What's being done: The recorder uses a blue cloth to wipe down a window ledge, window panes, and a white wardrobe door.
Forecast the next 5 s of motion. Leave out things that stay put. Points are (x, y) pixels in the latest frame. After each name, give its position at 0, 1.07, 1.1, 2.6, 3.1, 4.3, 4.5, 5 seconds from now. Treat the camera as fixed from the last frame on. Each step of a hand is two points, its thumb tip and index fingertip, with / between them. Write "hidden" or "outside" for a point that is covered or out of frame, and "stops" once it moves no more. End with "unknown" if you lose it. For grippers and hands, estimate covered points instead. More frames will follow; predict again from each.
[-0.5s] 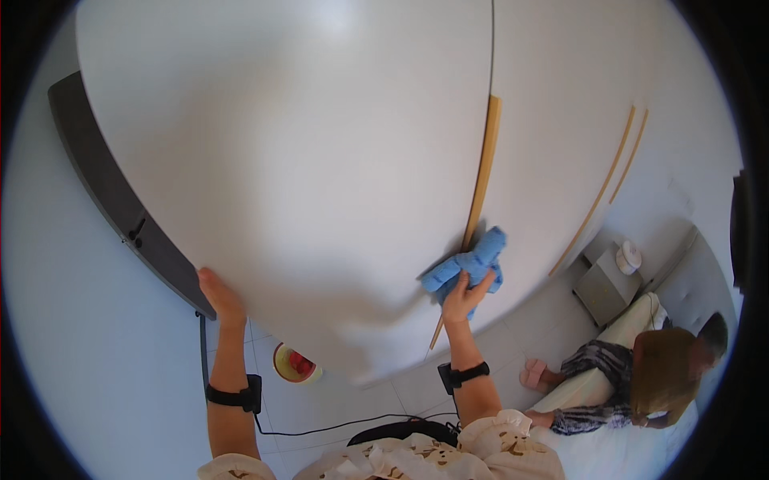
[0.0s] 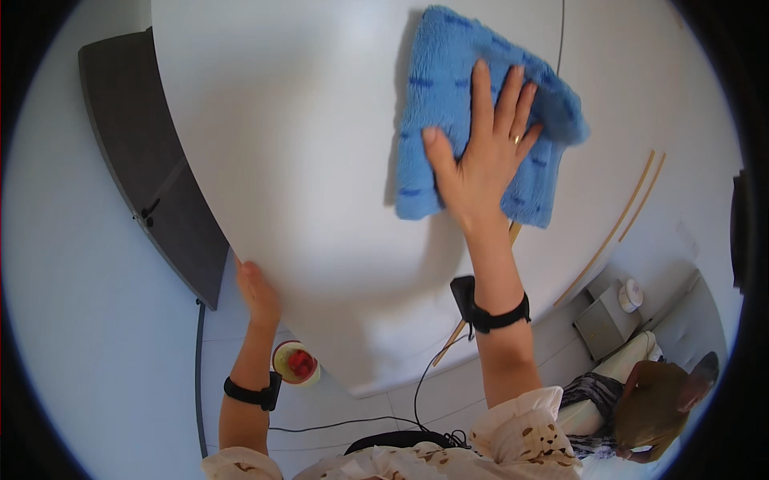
blue cloth: (481, 114) (362, 119) (347, 136) (436, 349) (381, 329) (352, 369) (380, 369) (411, 335)
left hand: (241, 259)/(255, 238) (241, 254)/(258, 217) (239, 256)/(258, 217) (257, 281)/(260, 264) (263, 279)/(255, 267) (229, 272)/(238, 257) (226, 270)/(234, 254) (246, 260)/(258, 253)
right hand: (412, 127)/(470, 65) (261, 108)/(315, 2) (253, 140)/(299, 31) (451, 337)/(449, 327) (412, 316)/(410, 319) (364, 346)/(365, 344) (409, 346)/(395, 344) (428, 325)/(425, 327)

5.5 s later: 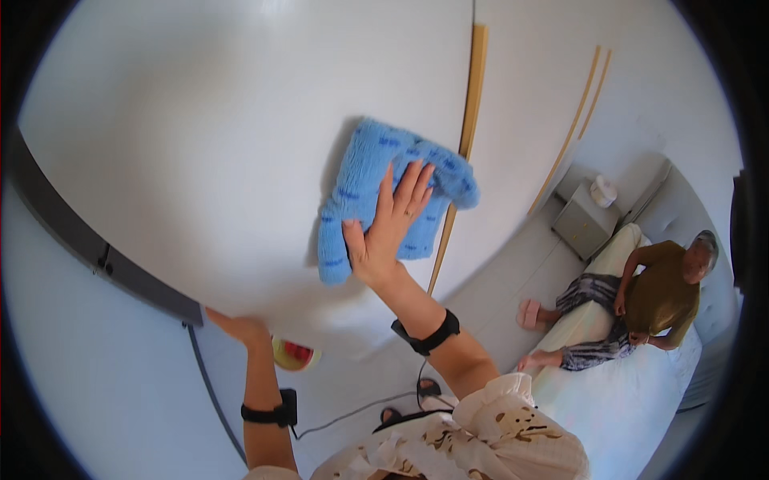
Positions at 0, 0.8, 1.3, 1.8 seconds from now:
blue cloth: (387, 192) (481, 61) (471, 145) (460, 137)
left hand: (218, 288)/(206, 278) (220, 291)/(218, 275) (215, 299)/(212, 289) (202, 292)/(203, 274)
right hand: (342, 211)/(384, 158) (464, 49)/(492, 24) (449, 139)/(483, 114) (436, 128)/(474, 97)

